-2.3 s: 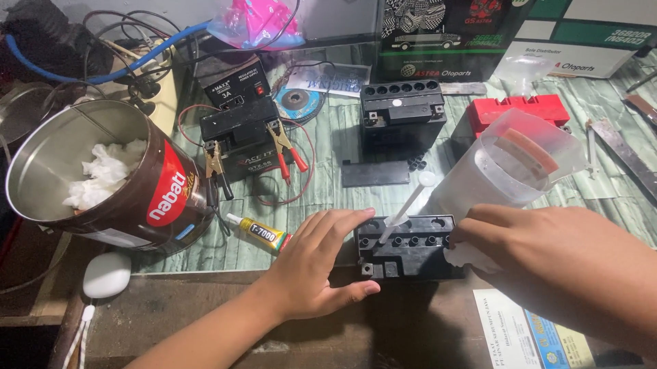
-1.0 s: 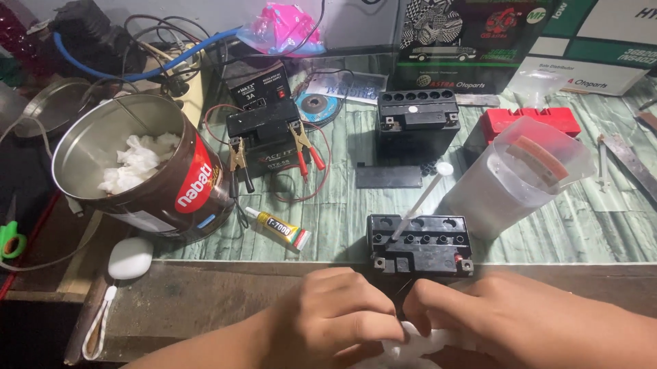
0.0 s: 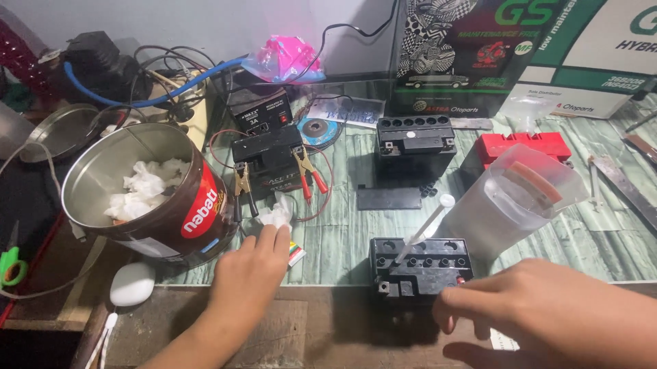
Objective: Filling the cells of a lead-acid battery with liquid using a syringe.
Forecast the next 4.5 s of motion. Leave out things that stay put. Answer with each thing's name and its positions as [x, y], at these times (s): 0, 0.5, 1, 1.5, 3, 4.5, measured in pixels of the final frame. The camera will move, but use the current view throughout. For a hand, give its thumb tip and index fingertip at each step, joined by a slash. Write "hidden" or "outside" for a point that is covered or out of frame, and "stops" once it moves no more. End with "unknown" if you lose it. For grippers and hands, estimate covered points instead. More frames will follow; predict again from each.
crumpled white tissue: [275, 213] [287, 200] [277, 208] [300, 207] stops
yellow T-7000 glue tube: [292, 251] hidden hidden hidden [265, 220] [261, 232]
left hand: [259, 248]/[274, 241] [288, 245]/[289, 233] [279, 255]/[279, 235] [283, 254]/[289, 227] [257, 262]/[284, 250] [239, 240]/[232, 252]
right hand: [453, 351]/[454, 334] [458, 319]/[459, 304] [460, 298]/[458, 281] [450, 294]/[454, 277] [446, 300]/[458, 283] [446, 300]/[459, 284]

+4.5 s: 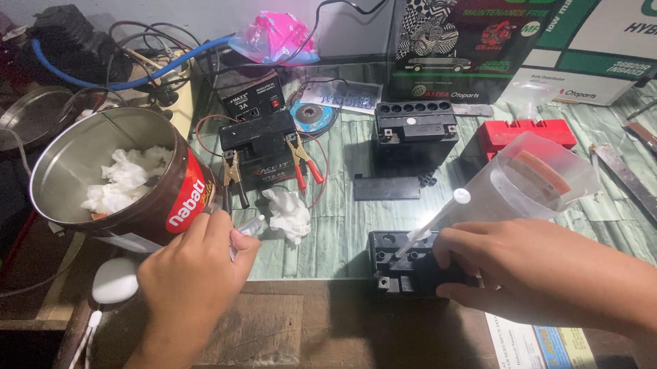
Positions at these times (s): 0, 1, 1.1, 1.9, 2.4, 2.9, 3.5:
yellow T-7000 glue tube: [247, 229] [275, 206] [278, 206] [303, 228] [272, 218] stops
left hand: [226, 233]/[219, 245] [278, 218]/[259, 230] [278, 217]/[261, 227] [323, 260]/[304, 209] [332, 278]/[304, 215] [361, 342]/[350, 276] [359, 332]/[346, 273]
right hand: [444, 294]/[458, 278] [442, 294]/[454, 276] [443, 294]/[454, 277] [455, 272]/[457, 267] [507, 184]/[475, 136] [426, 220]/[431, 252] [443, 200]/[414, 259]

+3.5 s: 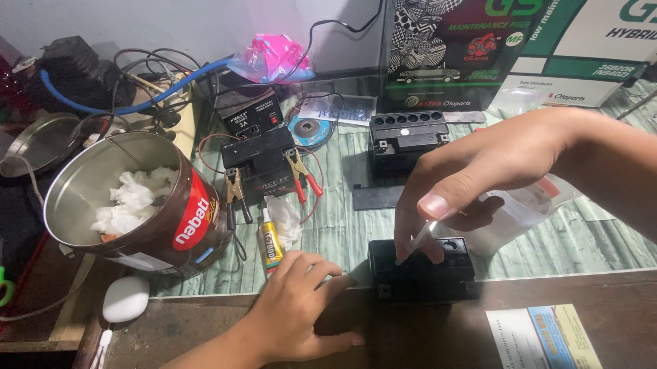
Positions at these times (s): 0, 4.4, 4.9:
left hand: [363, 340]/[348, 282] [408, 314]/[391, 241] [407, 313]/[390, 241]

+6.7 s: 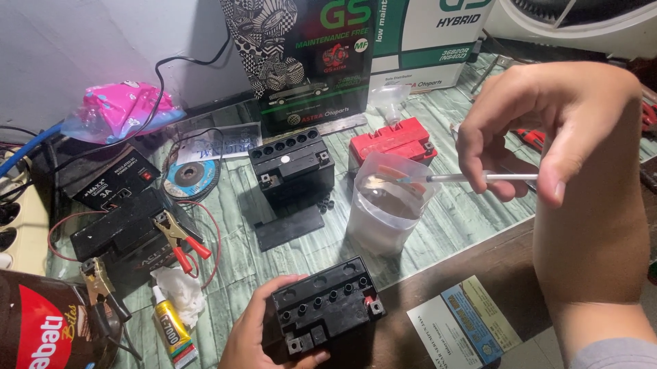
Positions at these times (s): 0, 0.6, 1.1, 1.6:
right hand: [554, 203]/[488, 193] [541, 205]/[492, 196] [527, 200]/[487, 196] [518, 207]/[487, 198]

